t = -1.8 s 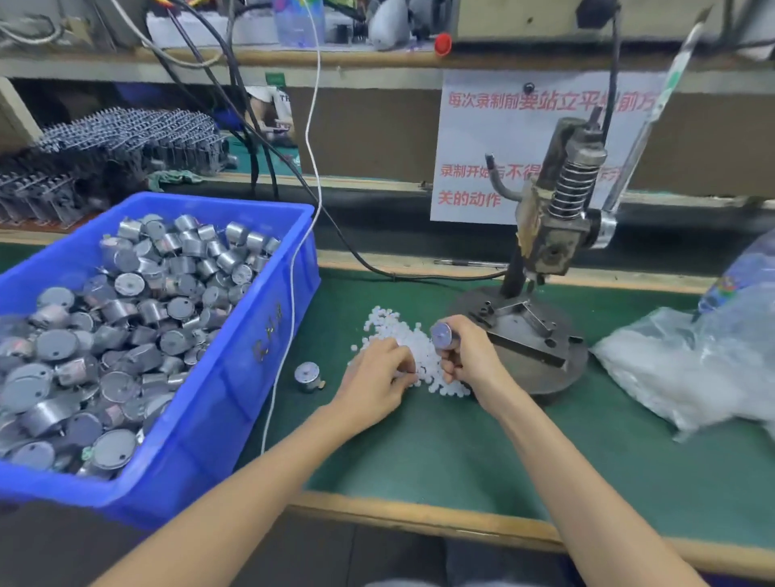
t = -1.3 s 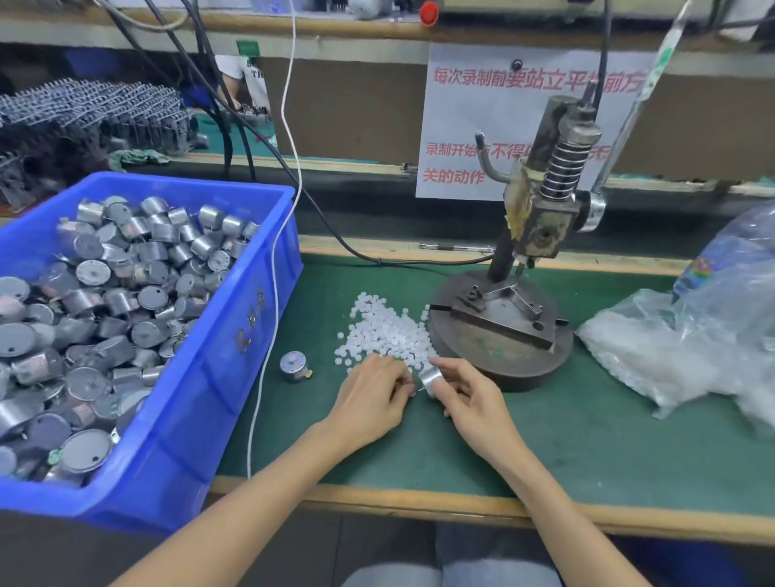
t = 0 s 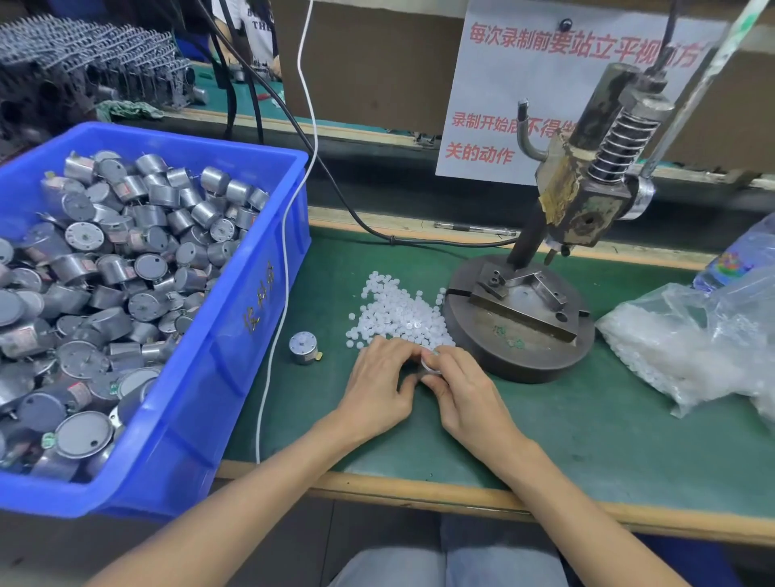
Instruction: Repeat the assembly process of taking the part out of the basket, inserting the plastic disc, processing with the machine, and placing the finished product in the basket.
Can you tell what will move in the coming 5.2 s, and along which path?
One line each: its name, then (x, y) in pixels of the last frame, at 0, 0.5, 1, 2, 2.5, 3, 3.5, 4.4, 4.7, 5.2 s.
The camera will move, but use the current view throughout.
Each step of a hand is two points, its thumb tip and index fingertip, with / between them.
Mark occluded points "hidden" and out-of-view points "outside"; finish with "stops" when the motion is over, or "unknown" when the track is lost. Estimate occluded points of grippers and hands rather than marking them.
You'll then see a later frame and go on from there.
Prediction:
small silver cylindrical motor: (427, 367) (509, 330) (531, 286) (530, 287) (532, 293) outside hidden hidden hidden hidden
metal hand press lever: (702, 82) (702, 82) (702, 82) outside (728, 66) stops
left hand: (414, 372)/(426, 356) (516, 356)/(514, 308) (538, 292)/(531, 268) (536, 291)/(527, 267) (542, 302)/(530, 279) (764, 569)/(773, 537) outside (697, 436)/(719, 451) (485, 254)/(489, 252) (147, 209)/(149, 199)
right hand: (429, 376)/(425, 360) (527, 309)/(502, 328) (595, 325)/(583, 318) outside (697, 175)/(701, 150) (740, 545)/(755, 530) outside (753, 388)/(745, 395) (510, 236)/(507, 244) (177, 187)/(183, 193)

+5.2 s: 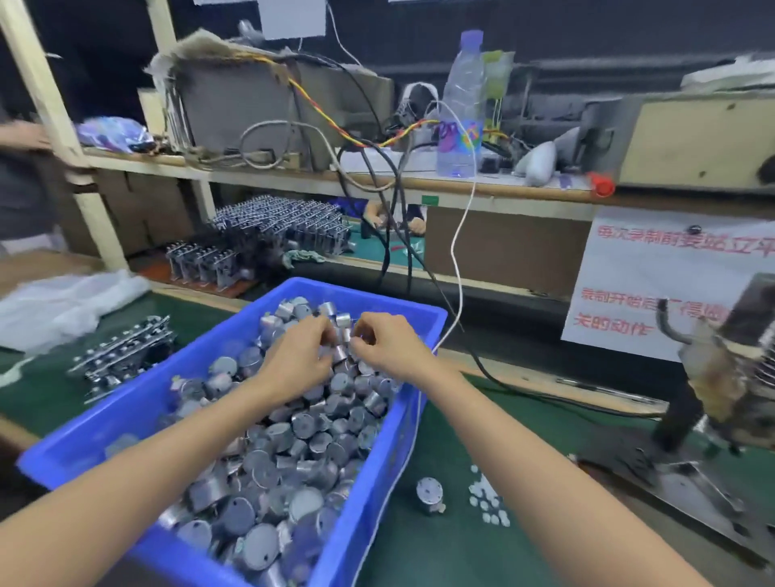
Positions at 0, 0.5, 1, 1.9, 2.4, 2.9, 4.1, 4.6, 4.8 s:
small silver cylindrical motor: hidden hidden (433, 337) (573, 540) (575, 564) (564, 564) (555, 567) (566, 557) (563, 561)
left hand: (327, 349)/(331, 342) (312, 372)/(315, 347) (423, 355)/(422, 324) (516, 512)/(520, 515) (553, 579)/(555, 578) (548, 571)/(554, 551) (540, 574)/(553, 552) (553, 573)/(548, 558) (552, 571)/(543, 562)
right hand: (354, 338)/(357, 342) (340, 359)/(340, 353) (417, 341)/(416, 331) (568, 539)/(574, 524) (569, 565)/(568, 557) (563, 568)/(559, 552) (556, 581)/(547, 555) (569, 561)/(566, 554) (564, 565)/(559, 552)

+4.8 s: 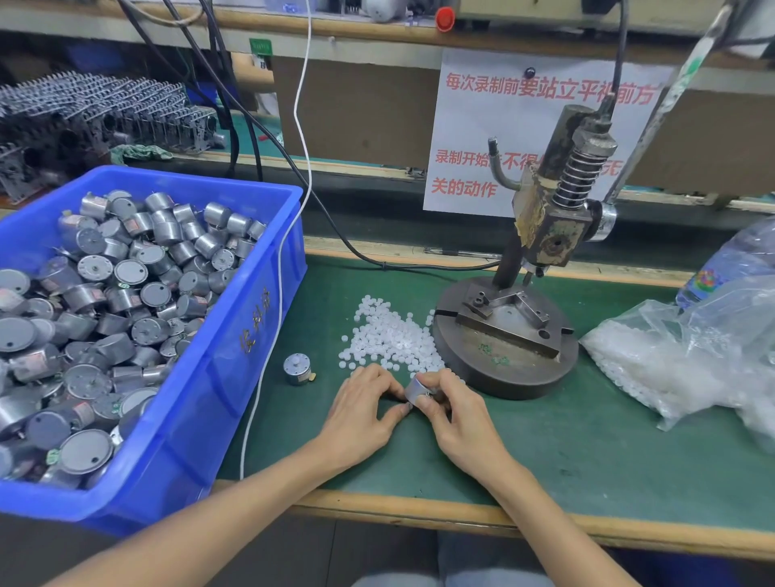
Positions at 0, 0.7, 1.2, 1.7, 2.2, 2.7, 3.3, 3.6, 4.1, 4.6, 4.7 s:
small silver cylindrical motor: (418, 391) (414, 392) (416, 393) (512, 319) (514, 304) (513, 303) (514, 304) (514, 304) (568, 353) (751, 565) outside
metal hand press lever: (668, 102) (668, 102) (668, 102) (668, 102) (668, 102) (739, 138) (743, 192) (717, 119) (649, 129) stops
left hand: (409, 401)/(402, 396) (409, 382)/(413, 386) (409, 383)/(419, 384) (528, 330)/(520, 303) (524, 311)/(513, 290) (526, 310)/(511, 291) (525, 311)/(509, 293) (524, 310)/(509, 293) (576, 369)/(567, 351) outside/(765, 574) outside
right hand: (419, 394)/(415, 385) (416, 404)/(407, 389) (414, 403)/(408, 394) (522, 328)/(511, 314) (624, 250)/(618, 237) (764, 82)/(738, 126) (752, 164)/(730, 184) (726, 92)/(709, 86) (571, 349)/(569, 340) (755, 555)/(745, 549) outside

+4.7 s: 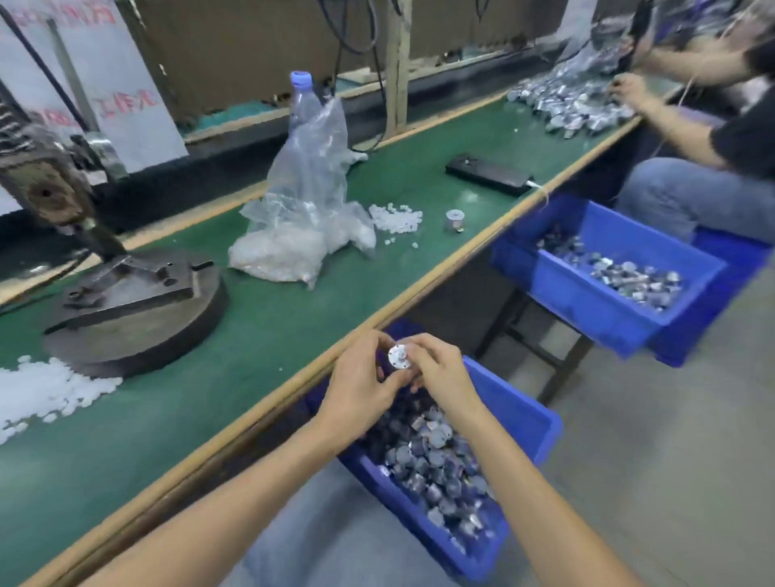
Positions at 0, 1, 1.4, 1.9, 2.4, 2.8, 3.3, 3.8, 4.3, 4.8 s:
small silver cylindrical motor: hidden hidden hidden hidden hidden hidden outside outside (55, 372) (60, 380)
left hand: (413, 372)/(398, 354) (442, 371)/(440, 343) (313, 302)/(310, 273) outside outside outside outside outside (28, 412)/(31, 400) (53, 404)/(57, 413)
right hand: (407, 347)/(394, 350) (463, 351)/(449, 348) (336, 257)/(322, 259) outside outside outside outside outside (41, 383)/(36, 367) (60, 396)/(45, 373)

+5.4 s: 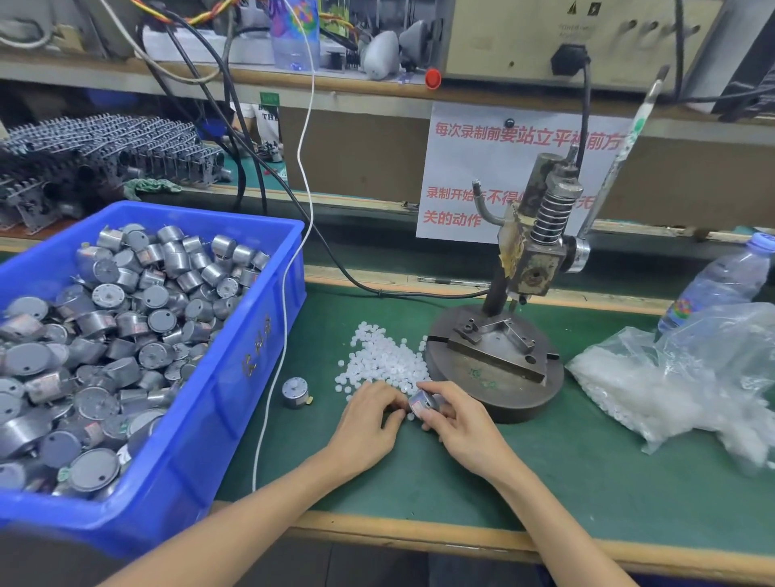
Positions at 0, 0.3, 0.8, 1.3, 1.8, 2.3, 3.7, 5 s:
small silver cylindrical motor: (423, 403) (419, 402) (414, 403) (412, 405) (422, 399) (496, 337) (500, 332) outside
metal hand press lever: (621, 155) (621, 155) (621, 155) (621, 155) (621, 155) (621, 155) (691, 232) (625, 163)
left hand: (400, 406)/(406, 407) (400, 409)/(405, 392) (410, 409)/(410, 399) (404, 412)/(404, 401) (423, 417)/(420, 388) (505, 339)/(510, 318) (508, 334)/(495, 318) outside
right hand: (418, 409)/(413, 387) (417, 408)/(411, 386) (415, 405)/(405, 380) (413, 410)/(397, 381) (420, 404)/(417, 385) (520, 368)/(515, 340) (699, 216)/(673, 230) outside

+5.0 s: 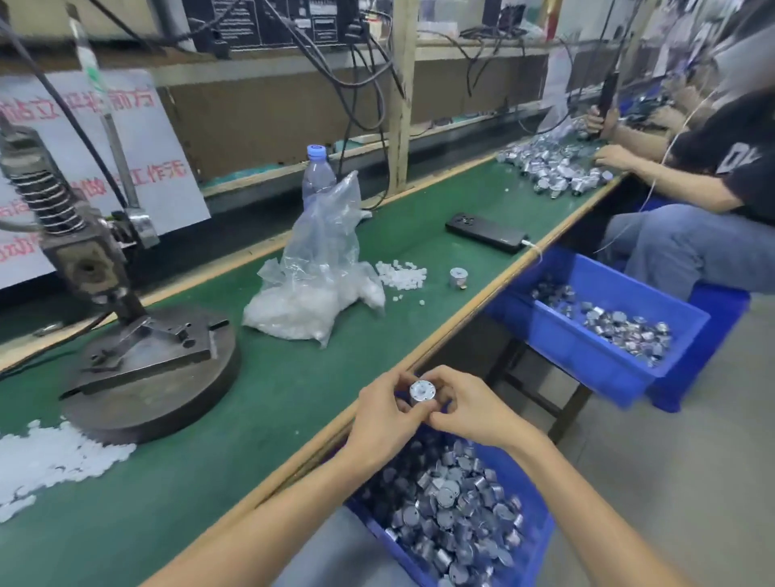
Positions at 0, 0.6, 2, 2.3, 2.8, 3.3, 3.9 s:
small silver cylindrical motor: (421, 392) (448, 457) hidden hidden hidden hidden hidden
left hand: (432, 402)/(424, 389) (452, 460)/(445, 448) (344, 365)/(341, 343) (105, 366)/(103, 337) outside unknown
right hand: (429, 415)/(415, 392) (454, 473)/(449, 456) (363, 345)/(357, 345) (176, 343)/(167, 343) outside outside outside

